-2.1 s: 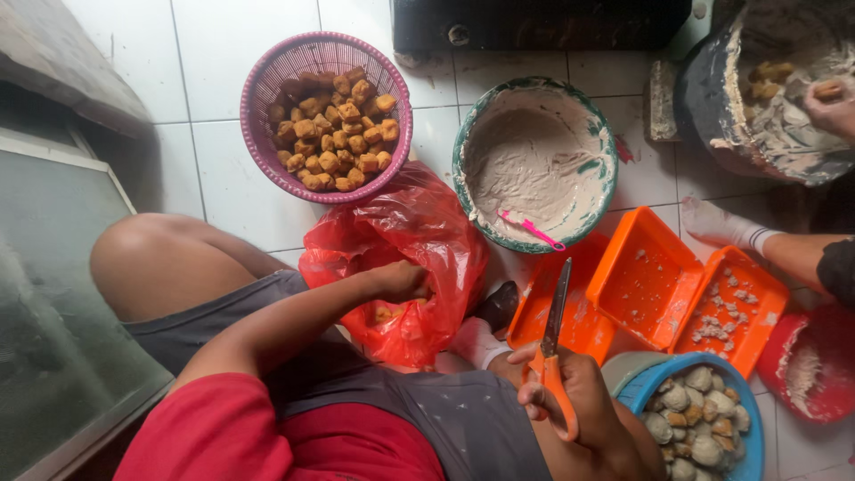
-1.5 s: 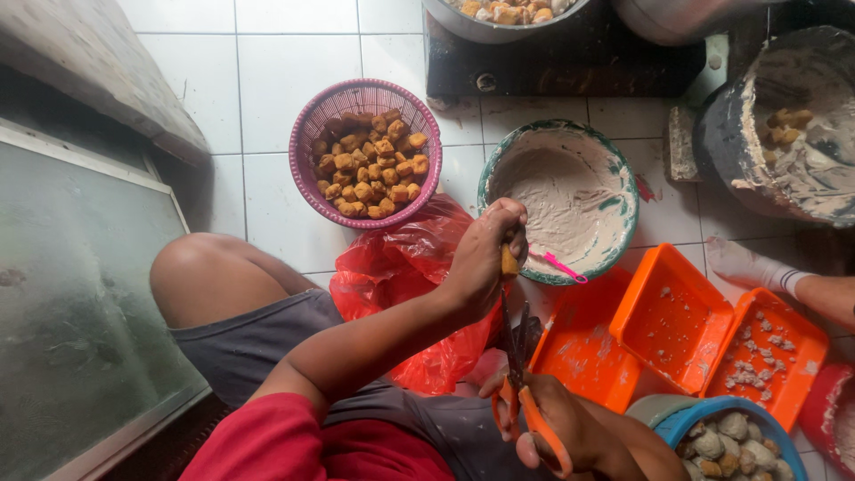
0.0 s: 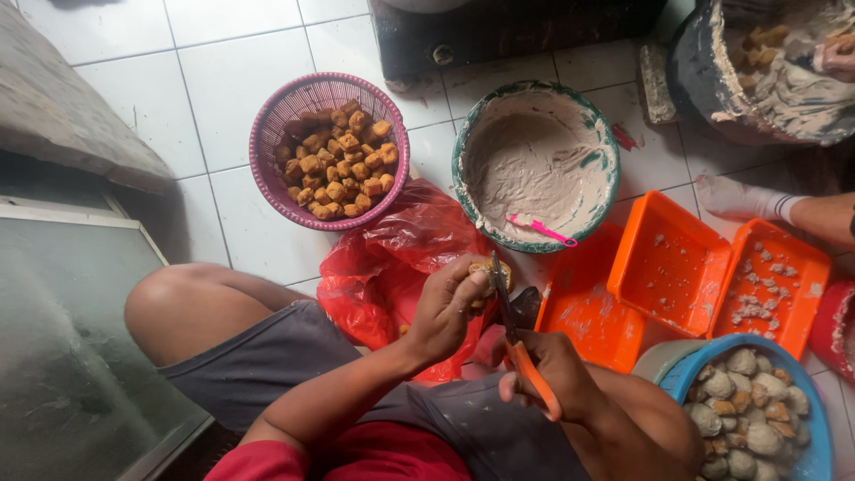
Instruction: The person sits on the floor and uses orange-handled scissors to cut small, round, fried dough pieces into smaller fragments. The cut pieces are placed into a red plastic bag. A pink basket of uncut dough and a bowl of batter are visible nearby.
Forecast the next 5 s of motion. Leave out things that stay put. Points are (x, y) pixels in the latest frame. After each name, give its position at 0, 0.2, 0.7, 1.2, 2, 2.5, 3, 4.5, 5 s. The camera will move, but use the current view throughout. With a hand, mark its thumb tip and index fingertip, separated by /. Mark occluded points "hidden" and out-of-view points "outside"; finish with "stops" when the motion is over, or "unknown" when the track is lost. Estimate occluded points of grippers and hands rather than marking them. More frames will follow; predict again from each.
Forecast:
orange-handled scissors: (514, 341) (514, 339) (550, 316) (531, 318) (501, 331) (460, 318) (510, 335) (518, 329) (469, 363)
fried dough piece: (489, 274) (493, 276) (378, 190) hidden hidden hidden hidden hidden hidden
fried dough piece: hidden hidden hidden (455, 213) (488, 253) (454, 263) hidden hidden hidden
fried dough piece: hidden hidden hidden hidden hidden hidden hidden (431, 292) (471, 272)
left hand: (482, 271)/(499, 282) (481, 271)/(502, 272) (373, 191)/(386, 195) (441, 211)/(459, 189) (477, 260)/(483, 224) (464, 274)/(465, 259) (362, 183)/(337, 172) (429, 291)/(431, 286) (467, 279)/(474, 274)
right hand: (506, 377)/(498, 363) (504, 372)/(499, 369) (541, 341)/(525, 335) (516, 356)/(501, 329) (496, 383)/(477, 356) (454, 324)/(446, 329) (489, 342)/(482, 333) (487, 334)/(502, 317) (494, 410)/(429, 381)

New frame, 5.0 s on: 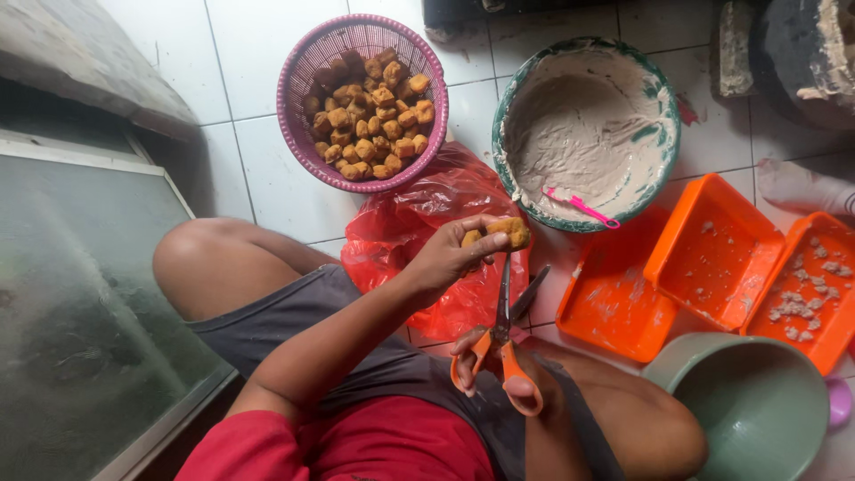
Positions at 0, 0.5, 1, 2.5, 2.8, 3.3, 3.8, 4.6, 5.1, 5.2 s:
orange-handled scissors: (501, 334) (505, 315) (495, 300) (493, 322) (490, 316) (485, 310) (532, 304) (557, 305) (526, 296) (516, 303)
fried dough piece: (509, 234) (524, 277) (509, 251) hidden hidden hidden hidden hidden hidden hidden
fried dough piece: (472, 240) (484, 270) hidden (504, 257) (508, 267) (496, 257) (386, 130) hidden hidden hidden
fried dough piece: hidden hidden hidden hidden hidden hidden hidden hidden (456, 245) (476, 240)
left hand: (504, 241)/(511, 236) (515, 291)/(519, 279) (483, 245)/(505, 238) (496, 259)/(507, 256) (502, 274)/(511, 266) (489, 254)/(501, 243) (383, 150)/(365, 119) (434, 246)/(440, 235) (468, 258)/(471, 253) (478, 238)/(489, 231)
right hand: (527, 387)/(455, 347) (484, 340)/(472, 322) (490, 338)/(466, 320) (515, 373)/(455, 340) (476, 352)/(457, 335) (470, 339)/(458, 322) (513, 324)/(496, 314) (546, 327)/(527, 312) (522, 321)/(492, 308) (526, 339)/(478, 315)

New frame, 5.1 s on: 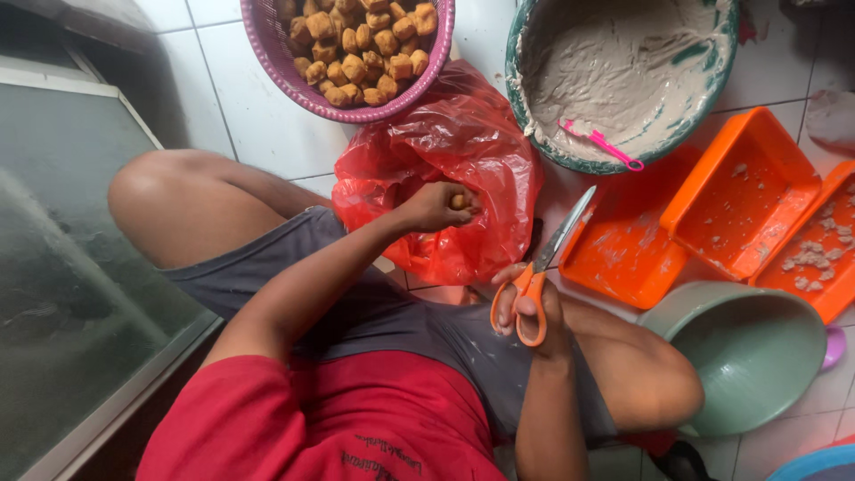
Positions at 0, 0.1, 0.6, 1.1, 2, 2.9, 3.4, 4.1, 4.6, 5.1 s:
orange-handled scissors: (537, 270) (527, 279) (512, 314) (514, 281) (490, 314) (489, 294) (486, 277) (561, 273) (545, 267) (536, 280)
fried dough piece: (460, 202) (483, 201) (522, 231) (463, 158) hidden hidden hidden hidden hidden hidden
fried dough piece: hidden hidden (497, 210) (495, 211) (493, 213) (500, 248) (473, 203) hidden hidden hidden
left hand: (471, 217)/(475, 211) (486, 199)/(498, 191) (512, 230)/(532, 205) (457, 162)/(473, 157) (494, 212)/(500, 221) (507, 264)/(510, 238) (468, 199)/(473, 192) (479, 208)/(485, 201) (442, 233)/(452, 218) (439, 217)/(436, 216)
right hand: (532, 300)/(498, 279) (537, 322)/(483, 288) (542, 368)/(463, 330) (498, 307)/(489, 308) (518, 380)/(448, 327) (469, 330)/(460, 313) (486, 286)/(467, 295) (547, 301)/(529, 291) (530, 292)/(518, 284) (524, 296)/(511, 296)

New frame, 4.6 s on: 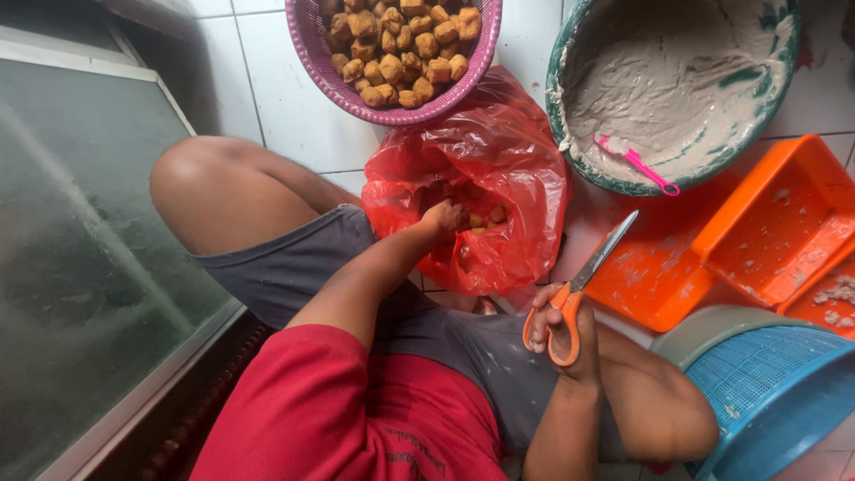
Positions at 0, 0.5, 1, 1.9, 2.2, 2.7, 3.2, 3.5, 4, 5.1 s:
orange-handled scissors: (573, 290) (562, 301) (537, 336) (543, 298) (534, 308) (506, 338) (562, 314) (588, 309) (582, 299) (541, 320)
fried dough piece: hidden hidden (549, 198) (525, 217) (413, 98) hidden hidden hidden hidden hidden
fried dough piece: hidden hidden (520, 188) (496, 207) (507, 214) (530, 230) hidden hidden hidden hidden
left hand: (460, 234)/(471, 219) (460, 218)/(457, 216) (545, 189)/(560, 167) (526, 217)/(528, 198) (394, 72)/(407, 56) (523, 216)/(568, 197) (464, 98)/(451, 47) (481, 206)/(485, 207) (452, 206)/(462, 194) (570, 226)/(577, 228)
right hand: (556, 315)/(540, 303) (547, 317)/(532, 314) (553, 406)/(489, 343) (514, 324)/(509, 313) (515, 327)/(505, 322) (526, 408)/(460, 347) (555, 352)/(517, 331) (575, 356)/(546, 324) (566, 341)/(541, 316) (565, 389)/(494, 335)

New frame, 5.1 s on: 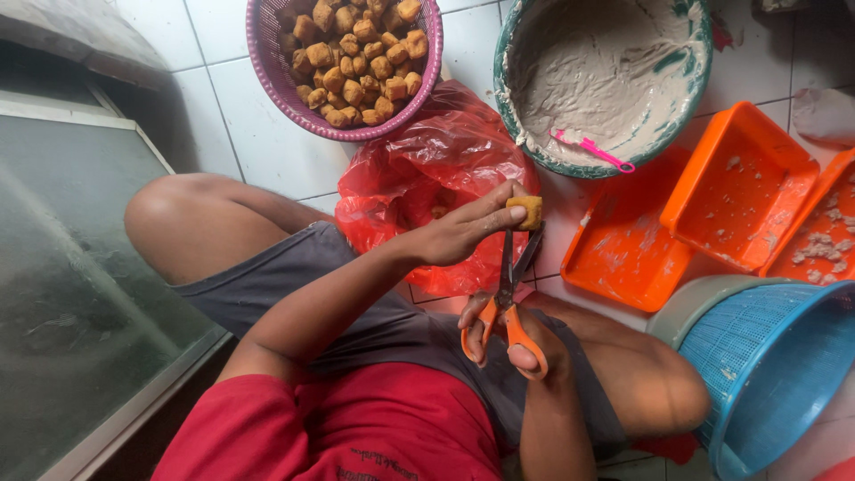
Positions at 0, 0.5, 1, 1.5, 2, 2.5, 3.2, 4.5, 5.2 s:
orange-handled scissors: (504, 301) (509, 299) (502, 299) (495, 302) (490, 283) (513, 275) (514, 263) (486, 283) (546, 278)
fried dough piece: (525, 212) (529, 238) (515, 229) (505, 229) (500, 237) (450, 170) hidden hidden hidden
fried dough piece: hidden hidden hidden hidden hidden hidden (492, 201) (488, 224) hidden
left hand: (517, 210)/(529, 213) (523, 242)/(534, 249) (503, 225)/(519, 230) (493, 226)/(518, 227) (494, 242)/(506, 241) (442, 166)/(447, 147) (485, 207)/(491, 199) (484, 221)/(498, 217) (458, 254)/(469, 223)
right hand: (530, 359)/(467, 324) (527, 370)/(466, 320) (520, 364)/(460, 317) (500, 364)/(468, 334) (466, 309)/(467, 300) (487, 292)/(484, 288) (480, 287)/(477, 276) (471, 313)/(458, 299) (528, 299)/(515, 293)

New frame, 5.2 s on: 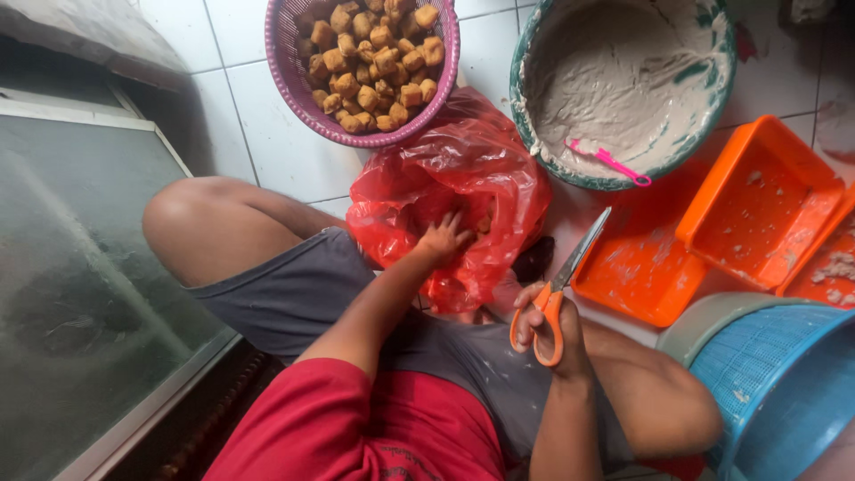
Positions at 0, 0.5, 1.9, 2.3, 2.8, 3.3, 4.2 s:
orange-handled scissors: (554, 290) (532, 282) (528, 289) (518, 317) (518, 303) (532, 273) (533, 282)
fried dough piece: hidden hidden (486, 191) (537, 197) (533, 251) (455, 171) hidden
fried dough piece: hidden hidden hidden (511, 228) (500, 245) (500, 228) (500, 197)
left hand: (462, 255)/(474, 224) (448, 248)/(461, 234) (510, 193)/(513, 193) (526, 180)/(555, 190) (530, 256)/(538, 250) (440, 137)/(464, 133) (499, 207)/(506, 194)
right hand: (535, 312)/(521, 303) (514, 301)/(503, 297) (518, 325)/(492, 278) (547, 384)/(470, 306) (504, 342)/(491, 323) (501, 289)/(500, 274) (523, 322)/(496, 279)

